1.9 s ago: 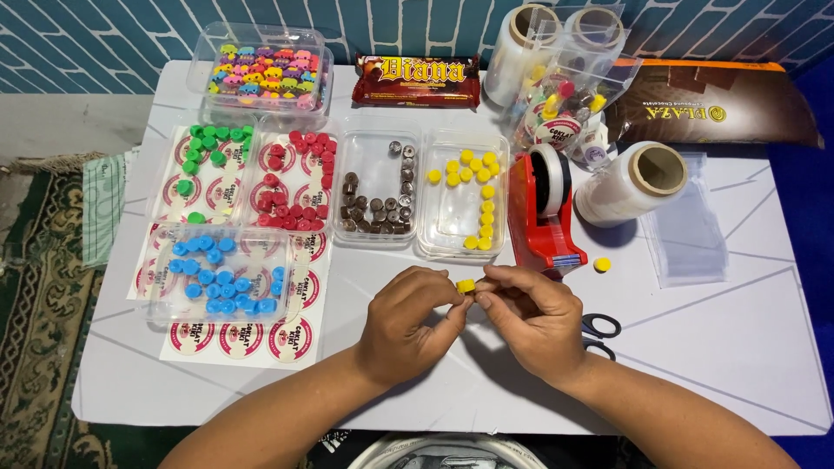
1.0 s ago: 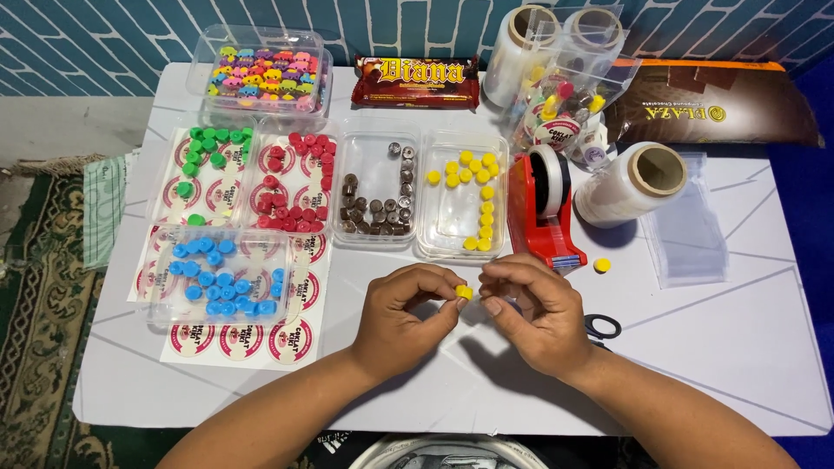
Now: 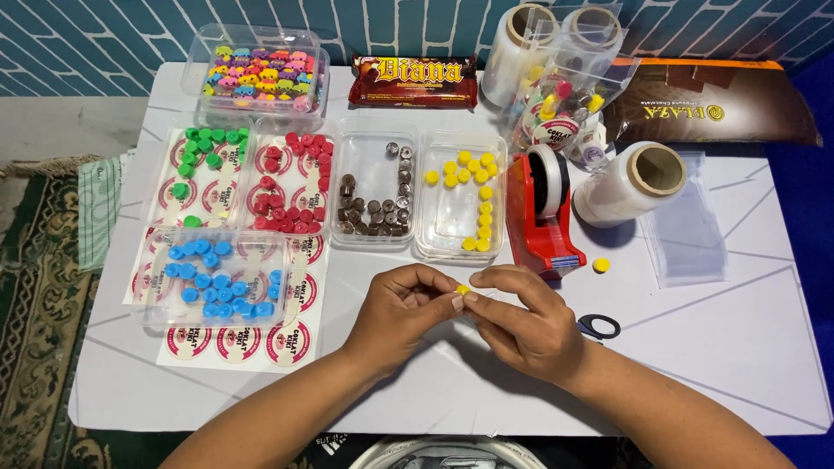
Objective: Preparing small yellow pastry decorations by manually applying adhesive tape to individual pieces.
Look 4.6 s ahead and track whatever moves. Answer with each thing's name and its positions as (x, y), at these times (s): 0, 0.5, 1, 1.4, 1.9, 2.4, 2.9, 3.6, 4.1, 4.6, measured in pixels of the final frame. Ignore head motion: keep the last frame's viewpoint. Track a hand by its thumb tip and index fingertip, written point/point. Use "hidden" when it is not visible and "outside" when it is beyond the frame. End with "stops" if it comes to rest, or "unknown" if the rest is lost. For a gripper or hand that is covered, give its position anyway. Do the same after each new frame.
left hand: (463, 302)/(455, 293) (461, 296)/(467, 283) (459, 294)/(461, 288) (462, 291)/(464, 286) (458, 294)/(462, 297) (469, 319)/(474, 298) (468, 314)/(480, 295) (464, 299)/(463, 289) (473, 302)/(470, 286) (472, 319)/(468, 298)
right hand: (472, 313)/(469, 296) (474, 296)/(466, 296) (473, 297)/(470, 298) (473, 299)/(471, 304) (473, 298)/(470, 302) (474, 312)/(469, 298) (476, 305)/(489, 284) (466, 306)/(468, 268) (470, 305)/(466, 285) (483, 305)/(474, 304)

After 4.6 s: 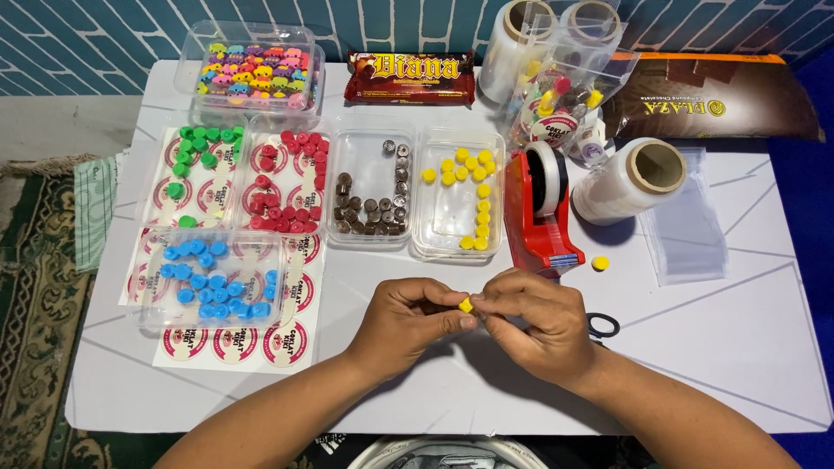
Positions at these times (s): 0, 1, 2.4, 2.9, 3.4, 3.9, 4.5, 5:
small yellow candy piece in clear wrap: (465, 305) (459, 296) (466, 324) (470, 314) (471, 312) (464, 299) (467, 303) (459, 303)
left hand: (470, 320)/(466, 298) (468, 308)/(465, 289) (474, 343)/(466, 286) (474, 329)/(472, 305) (475, 331)/(479, 306) (465, 313)/(469, 293) stops
right hand: (482, 305)/(472, 305) (470, 309)/(465, 284) (475, 320)/(456, 313) (480, 302)/(473, 313) (491, 316)/(481, 316) (473, 312)/(473, 302) (474, 315)/(475, 315) (474, 310)/(469, 297)

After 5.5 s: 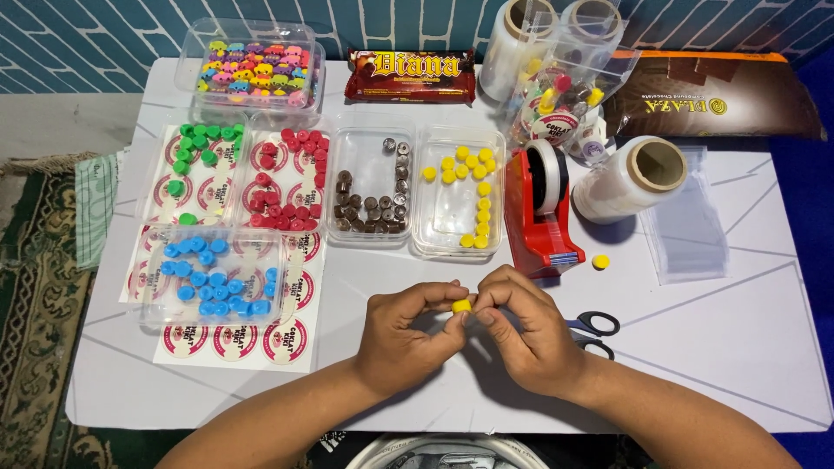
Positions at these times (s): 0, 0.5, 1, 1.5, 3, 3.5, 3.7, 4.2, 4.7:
left hand: (466, 317)/(461, 292) (468, 312)/(471, 289) (469, 319)/(470, 298) (466, 330)/(468, 312) (475, 318)/(479, 306) (474, 302)/(482, 305) (476, 307)/(483, 312) (459, 306)/(466, 312) (463, 305)/(468, 309)
right hand: (485, 310)/(477, 317) (483, 307)/(477, 300) (473, 321)/(474, 307) (475, 327)/(474, 325) (477, 317)/(476, 308) (468, 316)/(460, 286) (472, 316)/(462, 296) (549, 270)/(545, 257) (573, 243)/(558, 240)

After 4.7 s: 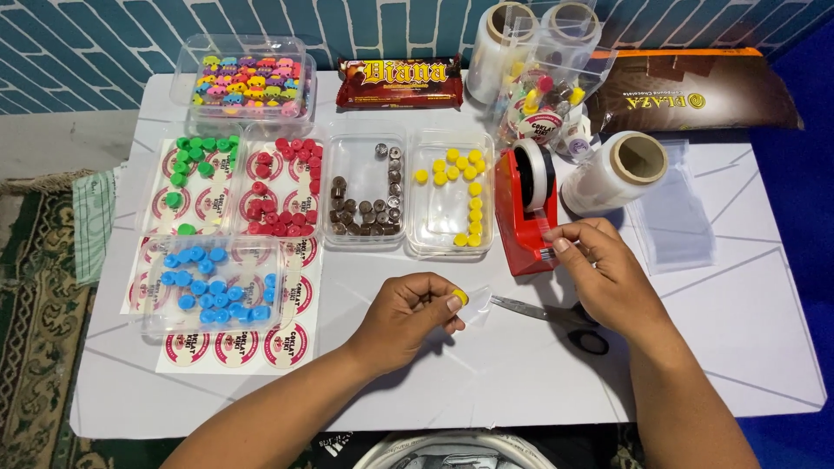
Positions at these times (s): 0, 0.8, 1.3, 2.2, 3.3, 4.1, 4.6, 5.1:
small yellow candy piece in clear wrap: (459, 297) (457, 293) (457, 295) (474, 304) (479, 313) (482, 320) (475, 309) (477, 312)
strip of clear adhesive tape: (546, 231) (553, 244) (541, 266) (484, 326) hidden hidden hidden hidden
left hand: (459, 301)/(465, 305) (458, 298)/(464, 300) (457, 298)/(462, 300) (473, 312)/(477, 312) (483, 328)/(482, 324) (487, 340)/(487, 329) (474, 311)/(481, 313) (475, 313)/(480, 326)
right hand: (563, 237)/(549, 235) (563, 254)/(559, 269) (547, 269)/(548, 272) (496, 323)/(491, 325) (492, 323)/(489, 299) (488, 329)/(487, 295) (483, 327)/(484, 299) (483, 319)/(495, 300)

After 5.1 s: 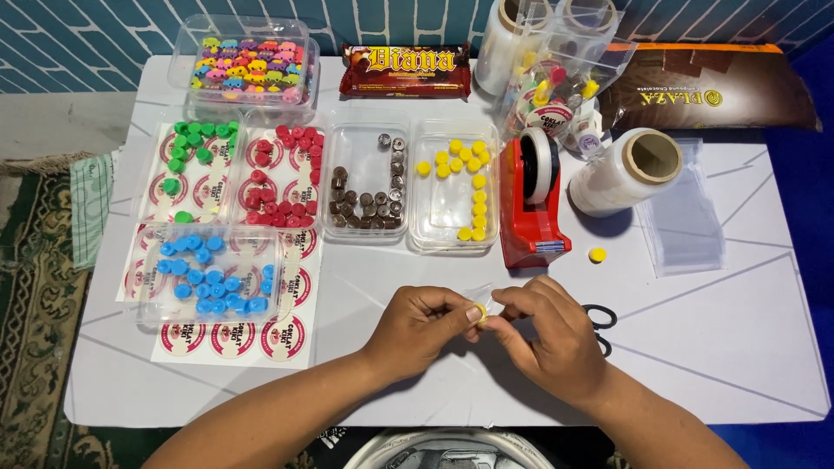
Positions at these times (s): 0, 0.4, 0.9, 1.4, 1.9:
small yellow candy piece in clear wrap: (480, 311) (482, 329) (485, 338) (488, 348) (485, 337)
left hand: (478, 312)/(482, 326) (482, 331)/(486, 335) (480, 344)/(484, 347) (481, 353)/(477, 359) (481, 346)/(476, 349)
right hand: (485, 319)/(499, 299) (490, 328)/(478, 313) (495, 342)/(469, 311) (492, 352)/(476, 332) (492, 342)/(470, 321)

